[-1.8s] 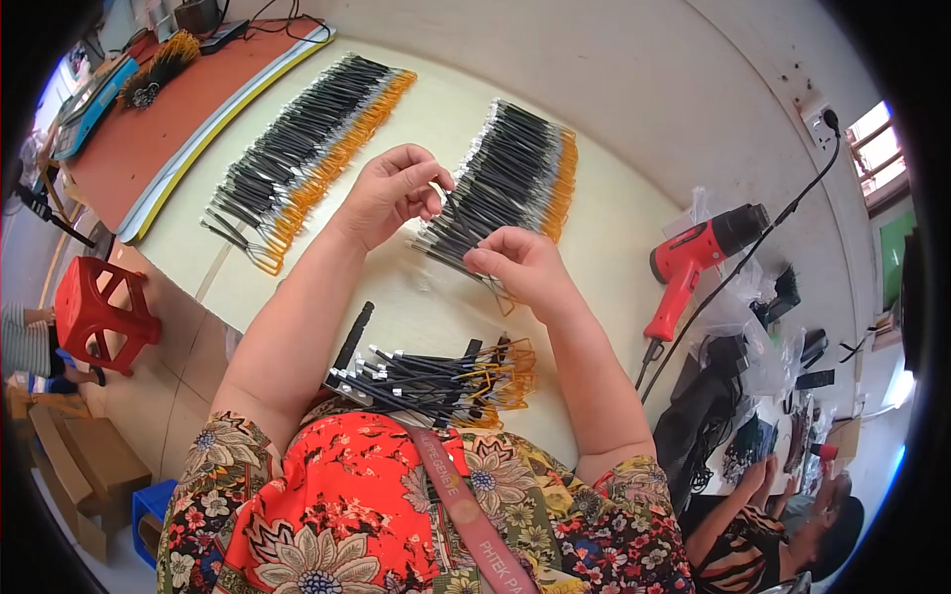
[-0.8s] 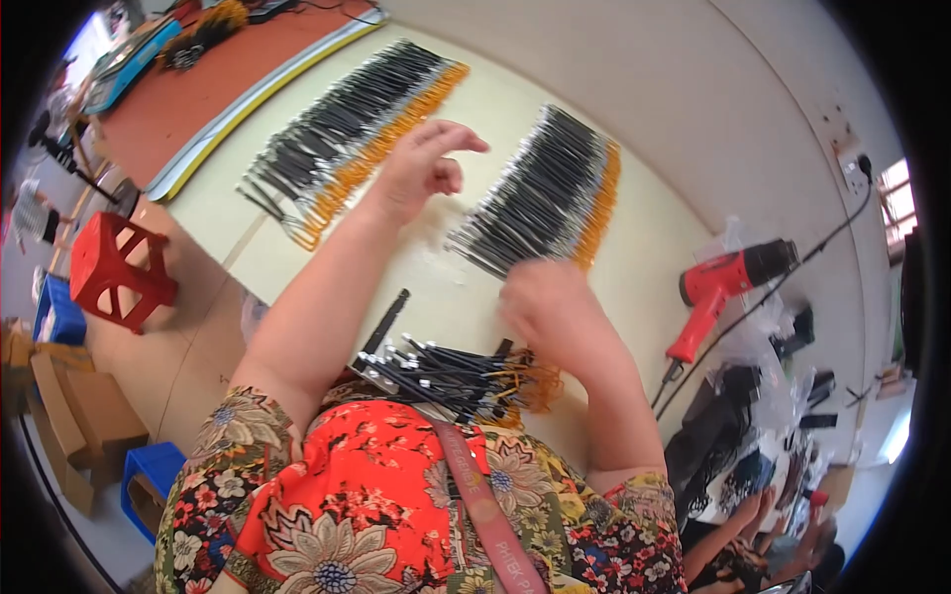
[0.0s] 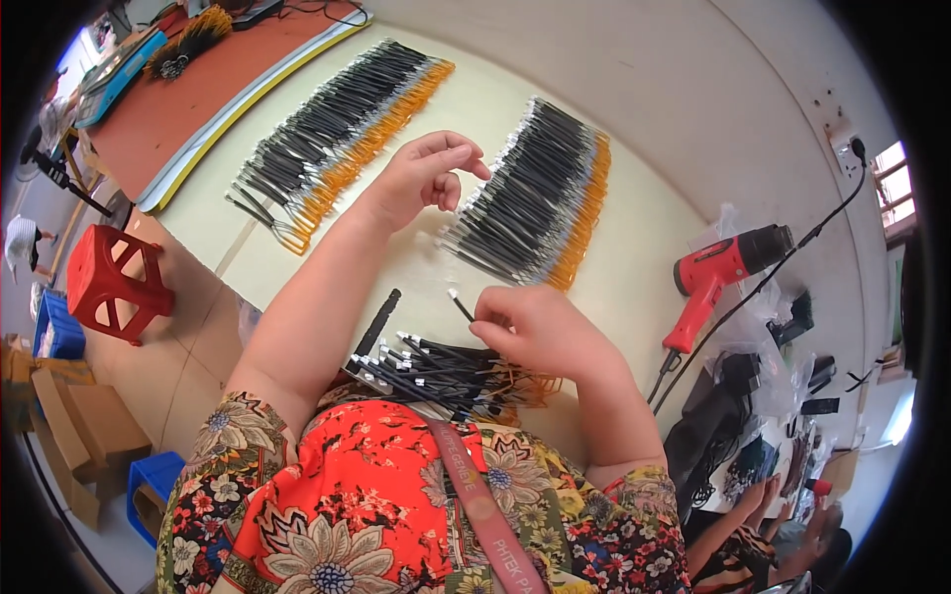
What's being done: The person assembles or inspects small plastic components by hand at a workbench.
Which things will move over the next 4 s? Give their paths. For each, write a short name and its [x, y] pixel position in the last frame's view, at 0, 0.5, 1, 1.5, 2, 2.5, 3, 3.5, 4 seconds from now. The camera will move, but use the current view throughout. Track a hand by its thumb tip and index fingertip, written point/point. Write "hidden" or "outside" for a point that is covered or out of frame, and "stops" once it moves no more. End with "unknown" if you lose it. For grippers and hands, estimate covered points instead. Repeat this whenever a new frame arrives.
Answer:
black-sleeved wire with white plug and orange loop: [490, 336] [525, 274] [527, 267] [483, 237] [477, 227] [423, 206] [433, 208] [502, 226] [509, 221]
black-sleeved wire with white plug and orange loop: hidden [501, 335] [518, 330] [509, 304] [493, 307] [536, 278] [660, 264] [632, 260] [632, 260]
left hand: [467, 147]/[479, 155] [494, 198]/[505, 199] [489, 179]/[493, 186] [454, 149]/[462, 155] [447, 134]/[455, 140] [407, 118]/[422, 115] [406, 122]/[418, 120] [461, 150]/[469, 152] [459, 146]/[465, 148]
right hand: [482, 327]/[491, 323] [521, 241]/[515, 250] [530, 288]/[520, 286] [543, 310]/[527, 296] [500, 324]/[521, 323] [591, 289]/[579, 283] [667, 268]/[666, 275] [522, 257]/[510, 245] [517, 253]/[514, 256]

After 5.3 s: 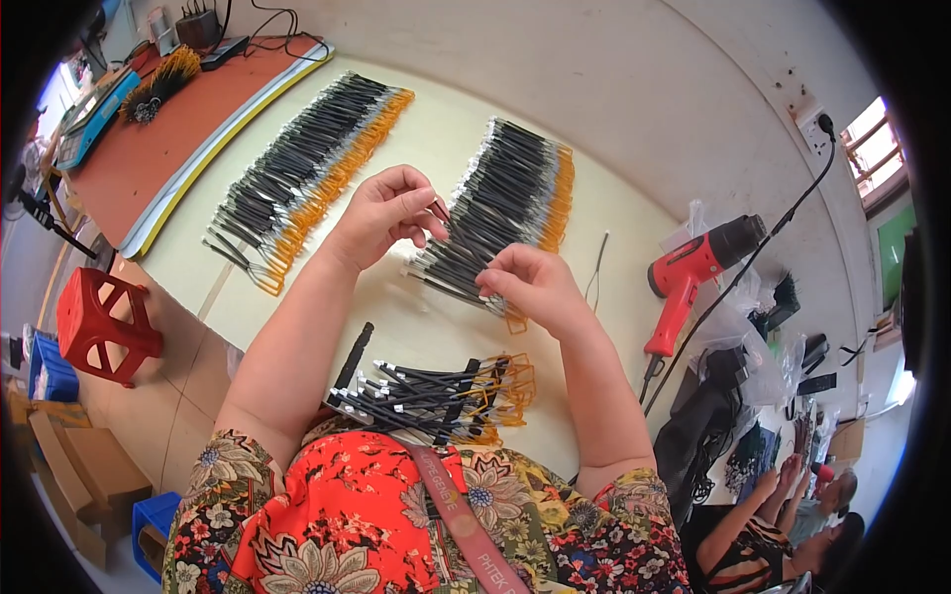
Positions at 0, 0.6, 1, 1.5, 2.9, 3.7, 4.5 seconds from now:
black-sleeved wire with white plug and orange loop: [478, 260] [479, 262] [480, 280] hidden hidden hidden hidden
black-sleeved wire with white plug and orange loop: [597, 270] [597, 270] [597, 270] [595, 273] [483, 270] stops
right hand: [487, 274]/[489, 276] [492, 275]/[495, 274] [496, 283]/[504, 277] [600, 263]/[613, 267] [484, 275]/[486, 282] stops

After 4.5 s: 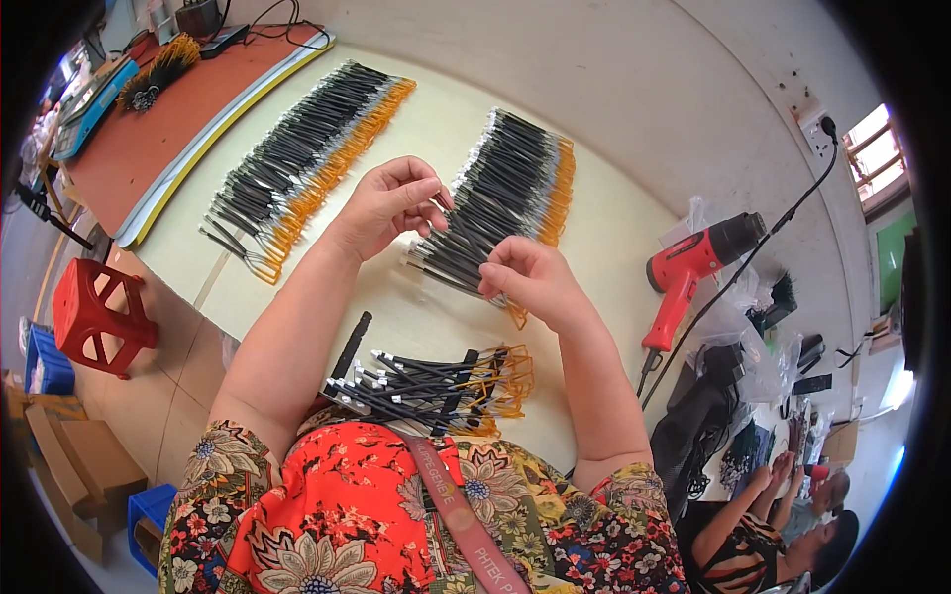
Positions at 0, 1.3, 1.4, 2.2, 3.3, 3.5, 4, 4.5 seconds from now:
black-sleeved wire with white plug and orange loop: hidden [456, 351] [457, 343] [501, 304] [476, 240] [471, 244] [480, 253] [481, 253]
right hand: [484, 268]/[491, 270] [447, 350]/[458, 346] [451, 344]/[462, 339] [490, 306]/[491, 308] [477, 265]/[475, 250] [481, 264]/[473, 260] [488, 251]/[475, 254] [484, 258]/[488, 256]

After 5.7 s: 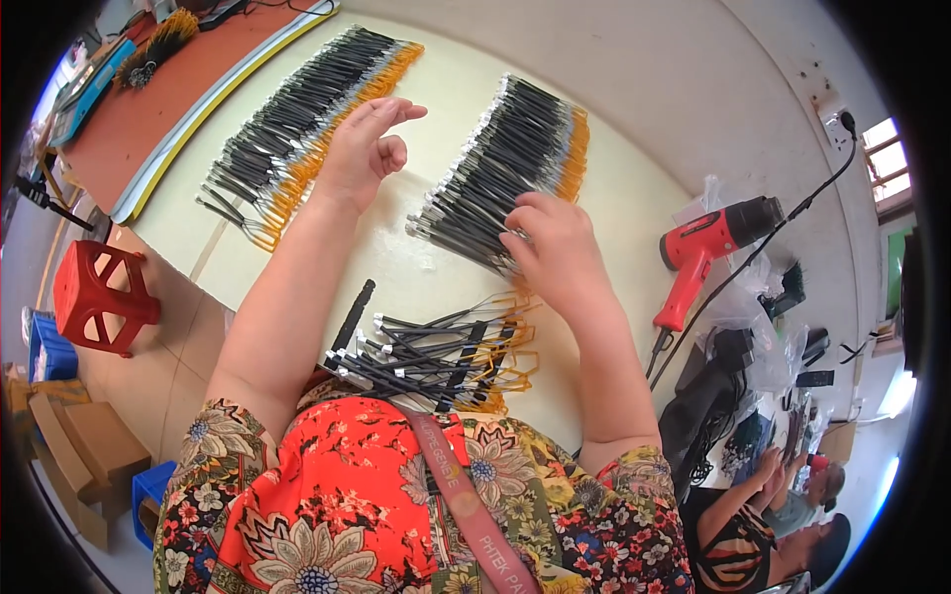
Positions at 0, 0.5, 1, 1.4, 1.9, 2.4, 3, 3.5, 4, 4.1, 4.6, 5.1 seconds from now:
black-sleeved wire with white plug and orange loop: hidden [450, 329] [468, 332] [498, 318] [519, 326] [554, 272] [509, 218] [481, 221] stops
right hand: [510, 240]/[517, 230] [459, 340]/[463, 326] [471, 337]/[480, 332] [504, 323]/[506, 317] [522, 316]/[522, 306] [562, 285]/[552, 267] [512, 210]/[504, 212] [490, 236]/[488, 238] [486, 233]/[481, 238] [486, 230]/[483, 235] [493, 234]/[498, 229] [505, 229]/[510, 219]

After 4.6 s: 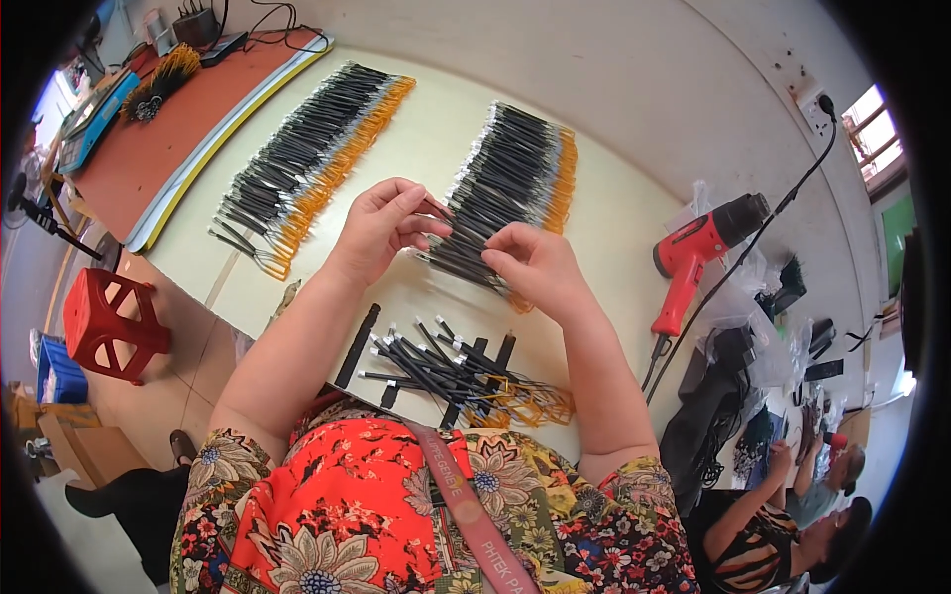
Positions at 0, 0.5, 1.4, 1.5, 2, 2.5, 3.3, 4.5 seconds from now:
black-sleeved wire with white plug and orange loop: hidden hidden [481, 357] [484, 357] [493, 293] [459, 283] [464, 274] [471, 296]
left hand: [419, 187]/[426, 198] [406, 178]/[423, 187] [406, 180]/[416, 187] [412, 186]/[422, 194] [448, 238]/[454, 239] [419, 197]/[427, 198] [415, 190]/[411, 191] [401, 179]/[408, 187]
right hand: [489, 257]/[494, 252] [500, 252]/[504, 242] [473, 348]/[483, 339] [472, 346]/[482, 338] [472, 273]/[471, 275] [465, 274]/[452, 285] [462, 276]/[469, 276] [459, 337]/[471, 334]

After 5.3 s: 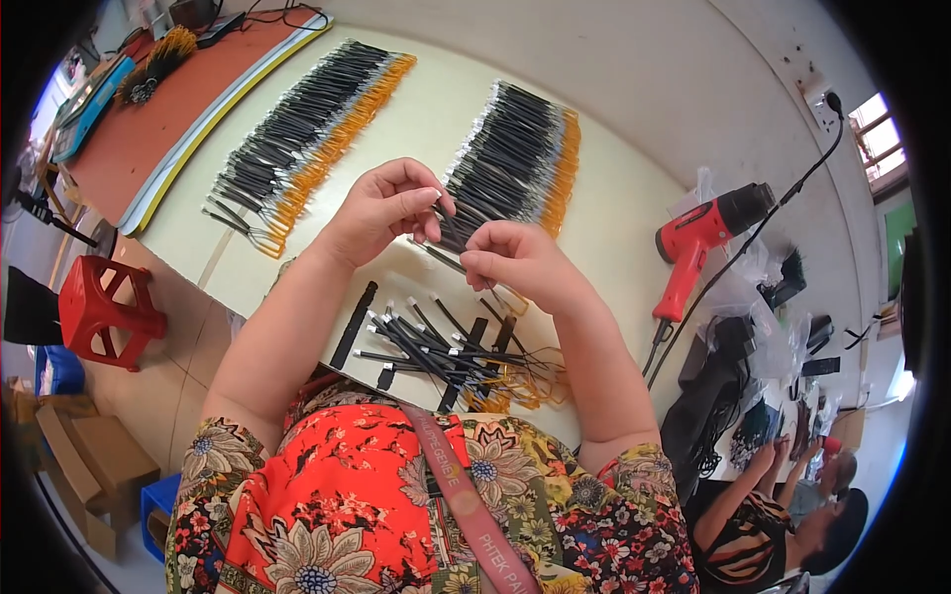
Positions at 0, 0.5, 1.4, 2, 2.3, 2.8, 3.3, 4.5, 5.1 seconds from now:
black-sleeved wire with white plug and orange loop: [475, 263] [475, 255] [481, 244] [481, 243] [475, 248] [476, 243] [490, 234] [451, 229] [458, 230]
right hand: [465, 256]/[469, 261] [465, 259]/[478, 258] [476, 252]/[499, 249] [488, 236]/[500, 225] [504, 277]/[523, 277] [476, 240]/[484, 235] [483, 224]/[492, 219] [456, 217]/[446, 230] [457, 226]/[464, 233]

